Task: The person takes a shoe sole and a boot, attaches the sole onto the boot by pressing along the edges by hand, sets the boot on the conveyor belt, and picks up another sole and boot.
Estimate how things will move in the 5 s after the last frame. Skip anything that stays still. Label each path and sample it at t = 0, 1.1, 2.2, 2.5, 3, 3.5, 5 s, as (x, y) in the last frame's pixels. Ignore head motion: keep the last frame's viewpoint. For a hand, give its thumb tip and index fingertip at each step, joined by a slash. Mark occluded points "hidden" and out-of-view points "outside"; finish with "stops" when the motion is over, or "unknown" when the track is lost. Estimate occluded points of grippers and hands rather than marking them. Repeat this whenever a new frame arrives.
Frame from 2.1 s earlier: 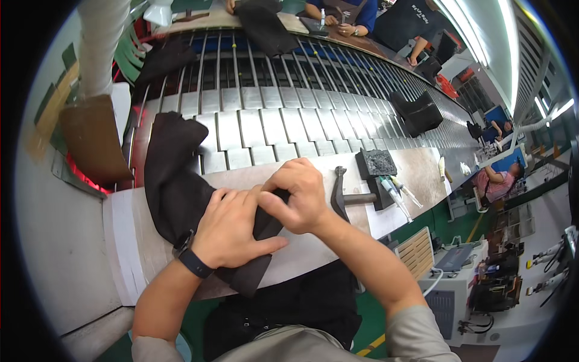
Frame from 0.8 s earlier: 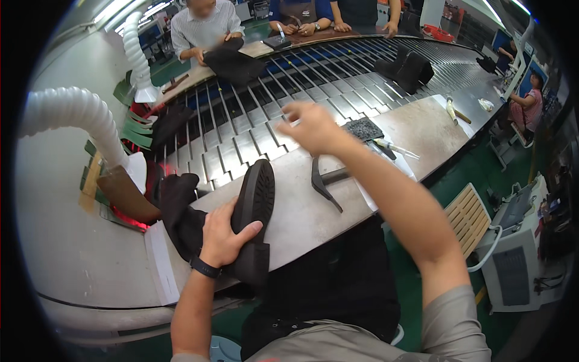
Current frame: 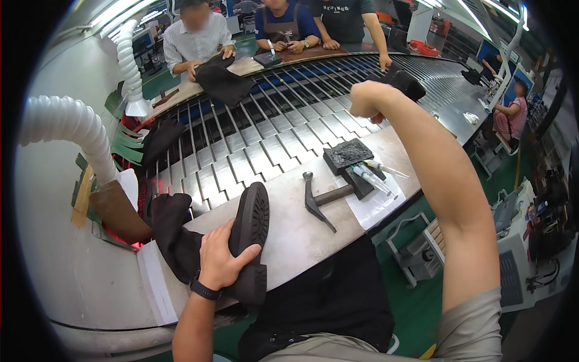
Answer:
black suede zip boot with sole: (208, 246) (201, 249) (198, 249) (197, 250) stops
left hand: (257, 246)/(231, 218) (253, 248)/(228, 219) (249, 248)/(225, 219) (250, 249)/(226, 220) (247, 249)/(224, 220) (247, 249)/(223, 220) (241, 251)/(218, 222)
right hand: (358, 110)/(365, 111) (296, 161)/(302, 153) (271, 107)/(286, 114) (276, 94)/(288, 94) (257, 127)/(267, 132) (255, 144)/(265, 146) (221, 181)/(224, 190)

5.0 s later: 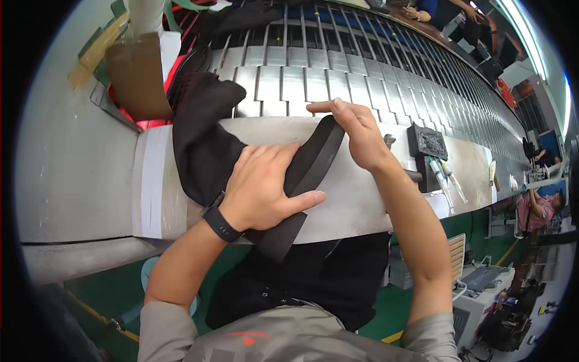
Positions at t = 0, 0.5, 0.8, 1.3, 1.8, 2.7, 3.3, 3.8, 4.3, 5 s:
black suede zip boot with sole: (244, 172) (239, 168) (243, 172) (285, 170) (293, 178) (294, 178) (294, 170) (280, 170) stops
left hand: (313, 196)/(293, 143) (321, 203)/(296, 146) (226, 213)/(232, 179) (311, 96)/(281, 116) (313, 109)/(283, 128) (317, 104)/(287, 116) (317, 104)/(295, 103) (300, 104)/(272, 115) (301, 99)/(272, 118) (298, 103)/(276, 117)
right hand: (334, 98)/(318, 109) (320, 117)/(317, 123) (317, 100)/(315, 124) (375, 157)/(363, 159) (317, 102)/(315, 115) (295, 268)/(348, 215) (304, 257)/(355, 215) (291, 257)/(342, 219) (287, 254)/(347, 220) (284, 258)/(343, 225)

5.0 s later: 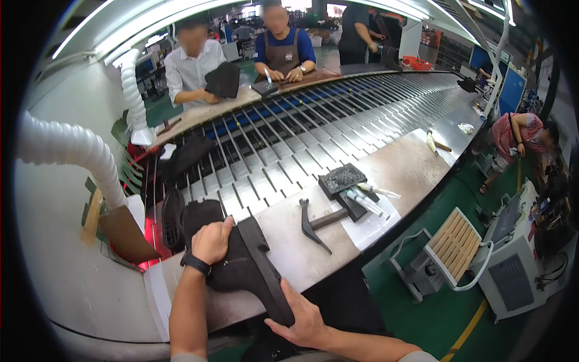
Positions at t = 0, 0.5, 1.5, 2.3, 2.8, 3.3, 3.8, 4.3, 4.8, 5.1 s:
black suede zip boot with sole: (235, 262) (241, 251) (291, 147) stops
black rubber sole: (173, 220) (173, 220) (173, 220) (181, 203) (248, 249) (239, 251) stops
black suede boot upper: (187, 154) (187, 154) (187, 154) (187, 154) (187, 154) (194, 154) (188, 159) (177, 195) (307, 300) (348, 318)
left hand: (230, 216)/(225, 230) (214, 286)/(237, 293) (283, 140)/(274, 141) (189, 218)/(172, 212) (222, 217)/(203, 203) (181, 158)/(169, 154) (172, 155)/(151, 152) (156, 225)/(150, 205) outside/(258, 320) (307, 334)/(282, 297)
right hand: (268, 317)/(287, 278) (284, 309)/(303, 266) (318, 297)/(322, 292) (314, 304)/(322, 305) (262, 263)/(259, 244) (259, 264)/(260, 248) (288, 260)/(285, 242) outside/(416, 361) (323, 277)/(304, 266) (341, 298)/(316, 304)

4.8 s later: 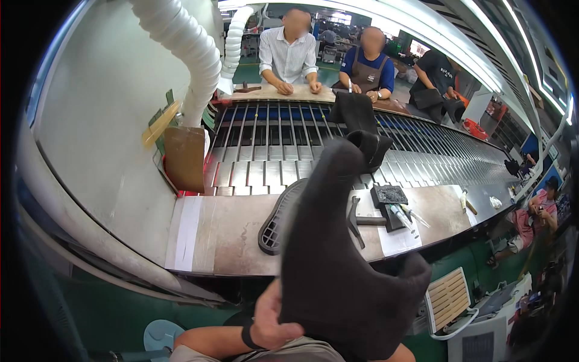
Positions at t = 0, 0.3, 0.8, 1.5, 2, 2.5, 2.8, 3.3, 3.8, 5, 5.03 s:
black rubber sole: (280, 217) (280, 217) (280, 217) (280, 217) (275, 215) (260, 215) (273, 259) (283, 279) (278, 278) (290, 264) (290, 263)
black suede boot upper: (337, 276) (353, 310) (335, 319) (330, 320) (332, 321) (341, 315) (341, 316) (339, 317) (340, 316) (314, 317) (315, 316)
left hand: (301, 329)/(305, 271) (320, 308)/(314, 267) (330, 277)/(329, 247) (335, 277)/(330, 247) (305, 175)/(299, 171) (259, 176)/(258, 177) (270, 233)/(286, 216) (273, 246)/(296, 252) (270, 238)/(293, 241) (280, 301)/(307, 238) (284, 303)/(308, 239)
right hand: (354, 263)/(338, 251) (354, 291)/(330, 289) (329, 294)/(311, 294) (335, 295)/(318, 295) (340, 293)/(313, 294) (349, 294)/(322, 294) (348, 293)/(321, 294) (342, 293)/(315, 297) (344, 292)/(315, 297) (323, 301)/(308, 298) (324, 300)/(309, 297)

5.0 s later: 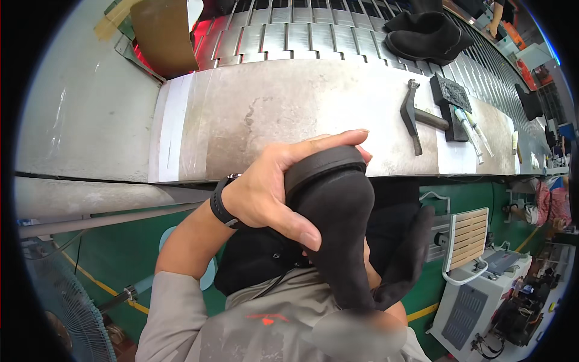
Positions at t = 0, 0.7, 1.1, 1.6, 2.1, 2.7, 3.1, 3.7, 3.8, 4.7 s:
black rubber sole: (318, 165) (323, 168) (324, 164) (324, 158) (337, 161) (351, 162) (377, 137) (361, 179) (359, 180) (425, 57)
black suede boot upper: (346, 249) (347, 249) (346, 249) (344, 245) (352, 244) (363, 240) (362, 240) (382, 233) (381, 233) (385, 218)
left hand: (309, 259)/(354, 129) (321, 241)/(360, 134) (329, 227)/(356, 131) (341, 207)/(353, 130) (356, 192)/(373, 127) (346, 177)/(368, 128) (351, 179)/(371, 133) (355, 197)/(366, 152) (353, 199)/(365, 153) (387, 193)/(367, 47)
right hand: (360, 224)/(339, 214) (378, 225)/(345, 202) (376, 236)/(337, 215) (406, 202)/(348, 193) (366, 210)/(337, 211) (359, 222)/(331, 215) (356, 226)/(336, 212) (387, 218)/(345, 210) (380, 221)/(341, 214) (425, 209)/(387, 172)

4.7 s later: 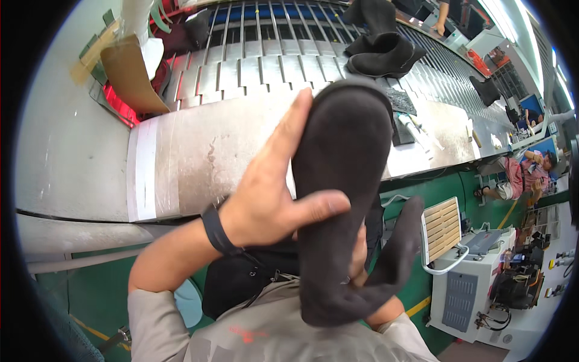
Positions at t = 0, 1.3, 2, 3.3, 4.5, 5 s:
black rubber sole: (348, 84) (348, 94) (335, 92) (320, 96) (328, 87) (349, 68)
black suede boot upper: (337, 222) (311, 115) (294, 130) (282, 139) (299, 107) (314, 95)
left hand: (334, 201)/(299, 85) (322, 129)/(291, 56) (310, 113)/(290, 55) (311, 110)/(294, 58) (309, 121)/(279, 58) (315, 135)/(289, 57)
right hand: (374, 209)/(337, 184) (339, 54)/(338, 45) (327, 78)/(322, 46) (316, 87)/(325, 94) (312, 44)/(336, 69) (326, 4)/(329, 56)

